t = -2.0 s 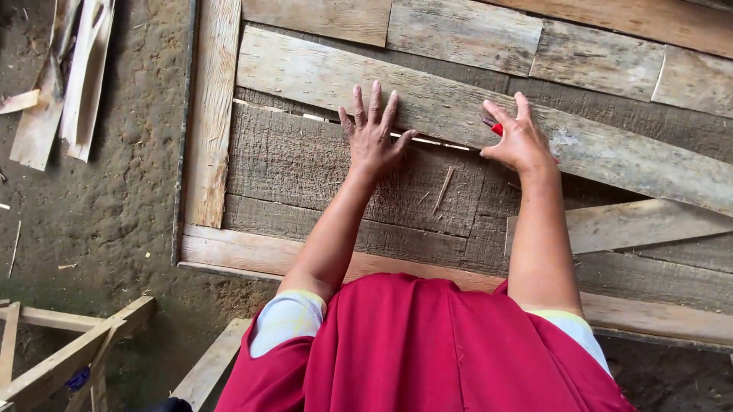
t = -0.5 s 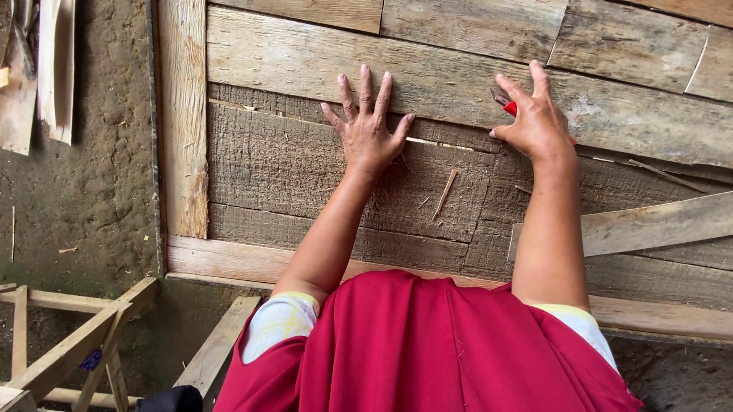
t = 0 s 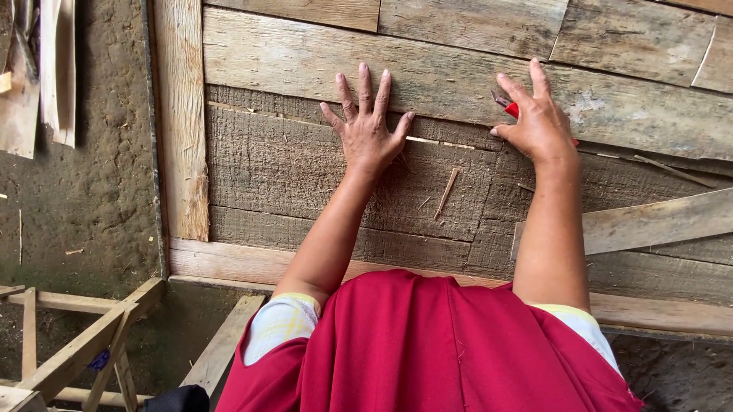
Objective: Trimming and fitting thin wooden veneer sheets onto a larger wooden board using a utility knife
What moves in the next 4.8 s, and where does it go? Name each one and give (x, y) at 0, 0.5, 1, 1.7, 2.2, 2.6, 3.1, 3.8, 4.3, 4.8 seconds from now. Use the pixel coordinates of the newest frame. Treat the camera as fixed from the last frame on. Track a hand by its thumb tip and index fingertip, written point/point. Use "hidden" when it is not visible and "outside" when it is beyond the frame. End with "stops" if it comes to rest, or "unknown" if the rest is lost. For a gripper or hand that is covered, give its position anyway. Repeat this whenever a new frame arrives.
red utility knife: (511, 109) (512, 111) (512, 114) (505, 113) (479, 100) (466, 109) (460, 116) (460, 125) (459, 137) (455, 158)
wide mottled veneer strip: (481, 87) (482, 88) (501, 88) stops
left hand: (415, 115)/(384, 71) (415, 114)/(385, 70) (416, 113)/(385, 68) (432, 123)/(443, 79) (411, 122)/(442, 82) (406, 124)/(445, 83) (433, 126)/(438, 95) (422, 123)/(445, 89) (419, 120)/(448, 83) (442, 113)/(449, 79)
right hand: (498, 131)/(501, 71) (496, 133)/(502, 72) (500, 134)/(504, 74) (497, 89)/(504, 81) (472, 75)/(475, 75) (465, 76)/(470, 79) (452, 85)/(463, 88) (460, 95)/(467, 95) (456, 107)/(463, 109) (455, 127)/(460, 127)

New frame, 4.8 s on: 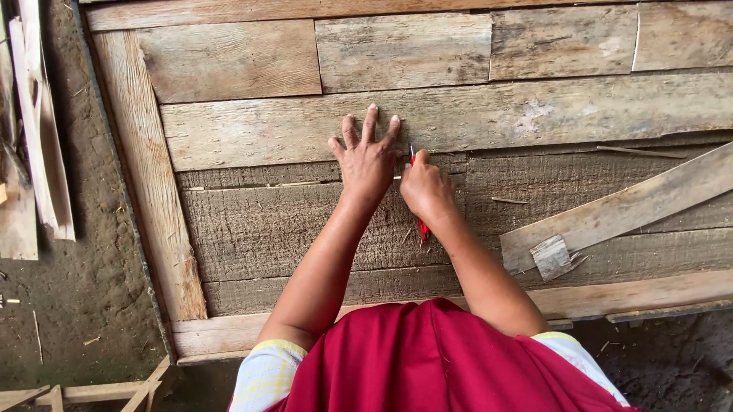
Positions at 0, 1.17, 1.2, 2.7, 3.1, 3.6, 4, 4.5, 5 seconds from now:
red utility knife: (418, 195) (418, 144) (418, 144) (462, 188) (514, 171) (526, 175) (528, 171) (560, 195) (559, 164)
wide mottled veneer strip: (452, 118) (452, 118) (452, 118) (452, 118) (497, 118) (588, 111) (598, 115) (627, 117) (627, 117)
long narrow smooth veneer strip: (624, 207) (624, 207) (624, 207) (624, 207) (624, 207) (624, 207) (624, 207) (624, 207) (697, 146)
small splintered veneer scrap: (552, 257) (552, 257) (552, 257) (552, 257) (552, 257) (552, 257) (552, 257) (541, 243) (529, 228)
left hand: (396, 154)/(396, 121) (388, 158)/(393, 124) (388, 158)/(393, 124) (400, 156)/(401, 120) (399, 153)/(402, 120) (397, 154)/(403, 119) (384, 157)/(410, 117) (405, 159)/(428, 106) (502, 204)/(508, 177)
right hand: (410, 167)/(417, 163) (406, 116)/(415, 114) (407, 116)/(415, 114) (465, 165)/(466, 164) (539, 139)/(537, 147) (555, 141)/(571, 142) (548, 138)/(558, 140) (558, 174)/(562, 172) (557, 169)/(558, 160)

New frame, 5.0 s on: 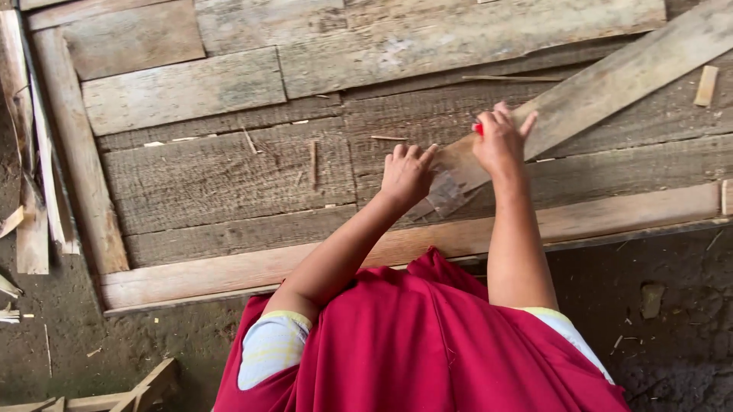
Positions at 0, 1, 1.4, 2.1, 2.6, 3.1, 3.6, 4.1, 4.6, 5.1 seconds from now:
red utility knife: (481, 130) (510, 131) (511, 132) (492, 116) (489, 119) (487, 122) (487, 123) (487, 123) (489, 123) (506, 117)
wide mottled veneer strip: (472, 41) (472, 41) (482, 80) (475, 80) (477, 79) (477, 80) (474, 78) (476, 77) (479, 78) (473, 70)
long narrow smooth veneer strip: (596, 94) (606, 192) stops
small splintered veneer scrap: (446, 193) (447, 230) stops
left hand: (431, 176)/(435, 148) (410, 161)/(419, 138) (399, 120)/(397, 93) (416, 104)/(393, 72) (417, 106)/(393, 72) (415, 105)/(392, 73) (413, 102)/(390, 71) (411, 104)/(389, 73) (412, 103)/(390, 73) (406, 101)/(401, 74)
right hand: (480, 136)/(478, 126) (490, 124)/(495, 114) (497, 122)/(496, 116) (475, 116)/(476, 87) (476, 119)/(476, 90) (477, 120)/(475, 90) (477, 120)/(477, 91) (478, 119)/(478, 91) (480, 120)/(479, 92) (479, 92)/(495, 93)

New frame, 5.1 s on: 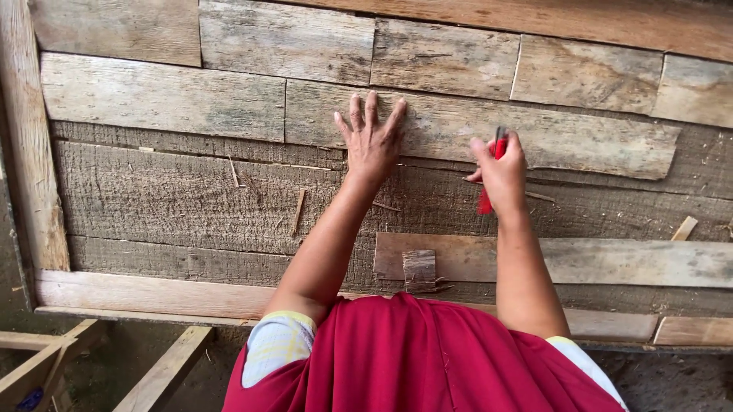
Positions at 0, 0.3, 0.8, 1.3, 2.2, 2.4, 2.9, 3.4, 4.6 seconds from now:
red utility knife: (493, 169) (456, 163) (436, 144) (435, 145) (425, 180) (425, 189) (426, 202) (434, 144) (428, 174)
left hand: (400, 129)/(400, 100) (413, 143)/(407, 99) (409, 146)/(415, 109) (412, 148)/(414, 108) (410, 143)/(415, 101) (402, 140)/(414, 101) stops
right hand: (472, 140)/(487, 143) (456, 137)/(451, 128) (430, 118)/(440, 118) (432, 118)/(440, 115) (425, 155)/(438, 144) (427, 166)/(436, 155) (419, 175)/(429, 175) (427, 118)/(438, 117) (425, 145)/(435, 140)

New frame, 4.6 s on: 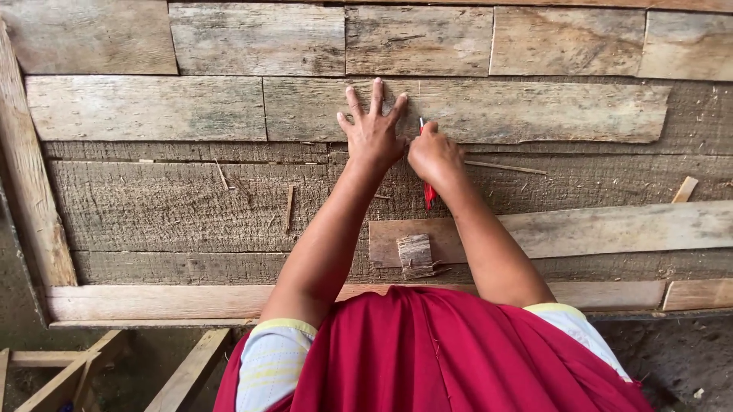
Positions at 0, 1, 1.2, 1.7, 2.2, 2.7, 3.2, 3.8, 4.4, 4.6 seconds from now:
red utility knife: (426, 166) (426, 193) (440, 192) (490, 160) (499, 155) (505, 150) (497, 149) (511, 165) (530, 174) (543, 175)
wide mottled veneer strip: (465, 111) (465, 111) (465, 111) (490, 102) (564, 101) (594, 91) (569, 103) (561, 112) stops
left hand: (397, 137)/(402, 96) (398, 135)/(405, 95) (397, 133)/(406, 94) (394, 129)/(410, 98) (392, 125)/(411, 96) (394, 129)/(411, 99) (387, 131)/(416, 98) (382, 127)/(424, 84) (420, 138)/(445, 89) (472, 139)/(480, 100)
right hand: (421, 137)/(432, 130) (422, 166)/(431, 158) (438, 164)/(440, 162) (502, 134)/(503, 133) (515, 123)/(514, 127) (519, 116)/(524, 123) (508, 121)/(511, 124) (527, 135)/(522, 139) (531, 158)/(533, 149) (551, 154)/(542, 151)

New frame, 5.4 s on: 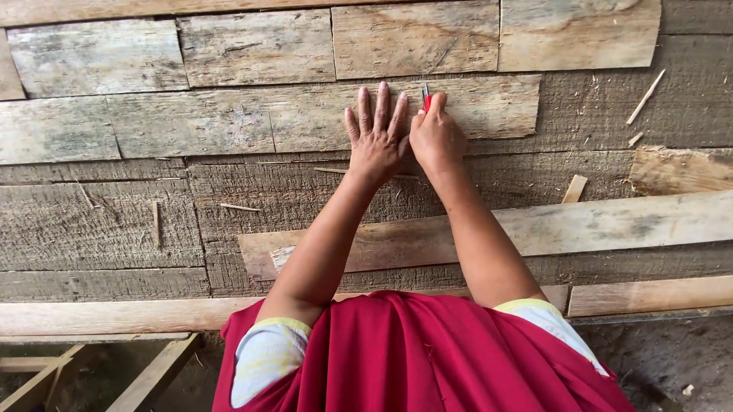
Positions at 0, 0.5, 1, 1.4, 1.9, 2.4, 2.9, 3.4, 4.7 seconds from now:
red utility knife: (429, 120) (429, 139) (429, 156) (428, 164) (435, 159) (432, 128) (432, 135) (431, 129) (431, 158)
right hand: (419, 113)/(431, 105) (425, 115)/(431, 114) (423, 136)/(431, 136) (425, 152)/(432, 151) (433, 150)/(440, 145) (423, 122)/(435, 113) (427, 130)/(437, 118) (423, 124)/(436, 116) (427, 151)/(436, 141)

